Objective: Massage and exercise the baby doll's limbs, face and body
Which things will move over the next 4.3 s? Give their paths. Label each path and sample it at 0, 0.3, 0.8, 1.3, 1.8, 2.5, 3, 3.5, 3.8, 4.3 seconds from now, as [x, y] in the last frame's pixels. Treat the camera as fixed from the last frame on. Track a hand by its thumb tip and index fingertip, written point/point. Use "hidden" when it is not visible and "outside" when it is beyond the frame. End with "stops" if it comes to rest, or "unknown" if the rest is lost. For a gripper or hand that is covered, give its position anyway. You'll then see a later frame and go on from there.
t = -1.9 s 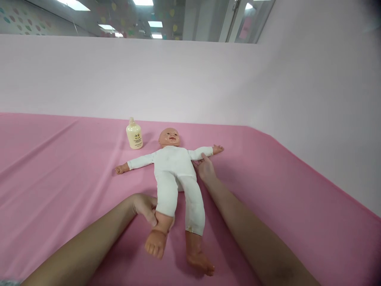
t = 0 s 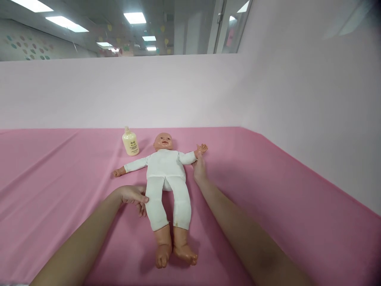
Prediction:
left hand: [147, 201]/[152, 208] [147, 182]/[138, 195] [191, 151]/[188, 153] [195, 157]/[190, 152] [196, 159]/[192, 157] [196, 158]/[193, 155] [194, 156]/[193, 151] [192, 155]/[193, 155] [187, 151]/[193, 153] [190, 152]/[191, 153]
right hand: [198, 151]/[197, 146] [190, 155]/[193, 149] [195, 152]/[189, 151] [182, 159]/[183, 153] [182, 160]/[179, 158] [183, 159]/[181, 157] [185, 157]/[183, 153] stops

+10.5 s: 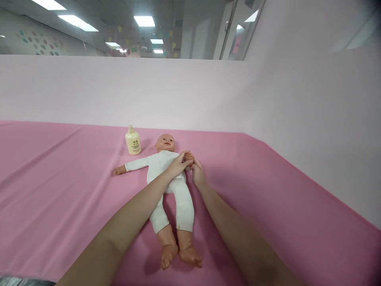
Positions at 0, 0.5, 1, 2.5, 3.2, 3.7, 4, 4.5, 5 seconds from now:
left hand: [193, 161]/[192, 152] [191, 155]/[193, 155] [187, 154]/[192, 153] [190, 156]/[191, 156] [187, 154]/[190, 157] [188, 156]/[190, 155] [195, 167]/[191, 151] [191, 166]/[195, 153] [191, 164]/[195, 153]
right hand: [189, 166]/[185, 155] [183, 162]/[184, 154] [192, 157]/[186, 154] unknown

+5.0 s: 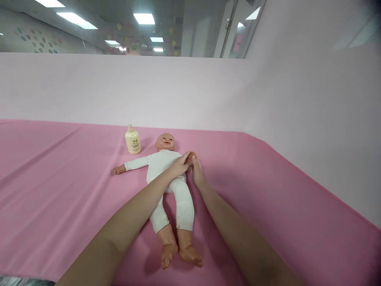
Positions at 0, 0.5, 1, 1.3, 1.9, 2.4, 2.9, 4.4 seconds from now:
left hand: [191, 163]/[195, 152] [188, 163]/[191, 154] [190, 163]/[190, 157] [189, 164]/[190, 157] [188, 165]/[192, 157] [188, 165]/[194, 157] [188, 165]/[191, 158] [193, 156]/[194, 160]
right hand: [192, 156]/[187, 154] [190, 156]/[187, 154] [194, 156]/[195, 153] [191, 156]/[192, 157] [189, 156]/[190, 159] [191, 157]/[191, 158] [189, 158]/[189, 158] [186, 160]/[185, 160]

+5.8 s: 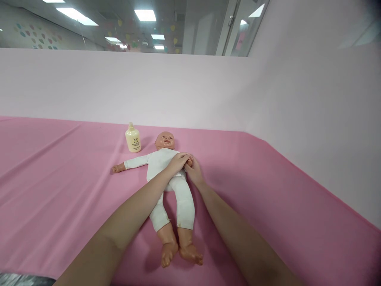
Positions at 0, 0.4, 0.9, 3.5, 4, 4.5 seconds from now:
left hand: [190, 156]/[193, 162] [187, 160]/[191, 163] [196, 162]/[191, 164] [182, 150]/[186, 154] [155, 166]/[151, 162] [126, 158]/[123, 159]

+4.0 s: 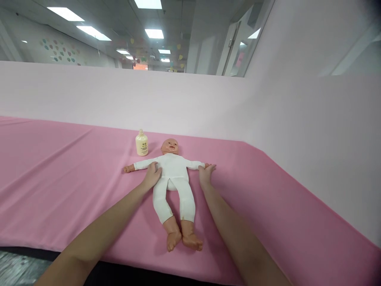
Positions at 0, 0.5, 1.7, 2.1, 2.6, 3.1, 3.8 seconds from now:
left hand: [161, 168]/[158, 164] [136, 159]/[134, 160] [155, 172]/[158, 168] [151, 171]/[155, 172] [143, 166]/[149, 164] [129, 167]/[134, 162] [175, 232]/[183, 202]
right hand: [199, 166]/[215, 160] [190, 167]/[202, 155] [155, 179]/[147, 171] [155, 181]/[147, 170] [154, 181]/[147, 177] [153, 212]/[148, 210] [170, 226]/[171, 209]

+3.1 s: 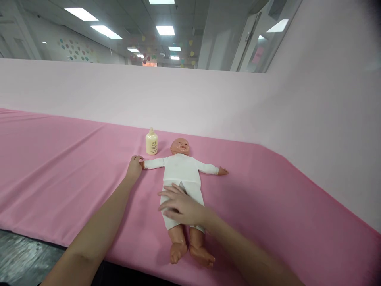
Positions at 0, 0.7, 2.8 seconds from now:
left hand: [138, 165]/[144, 160] [190, 242]/[198, 209] [195, 239]/[201, 235]
right hand: [164, 216]/[158, 213] [185, 235]/[184, 216] [218, 233]/[206, 228]

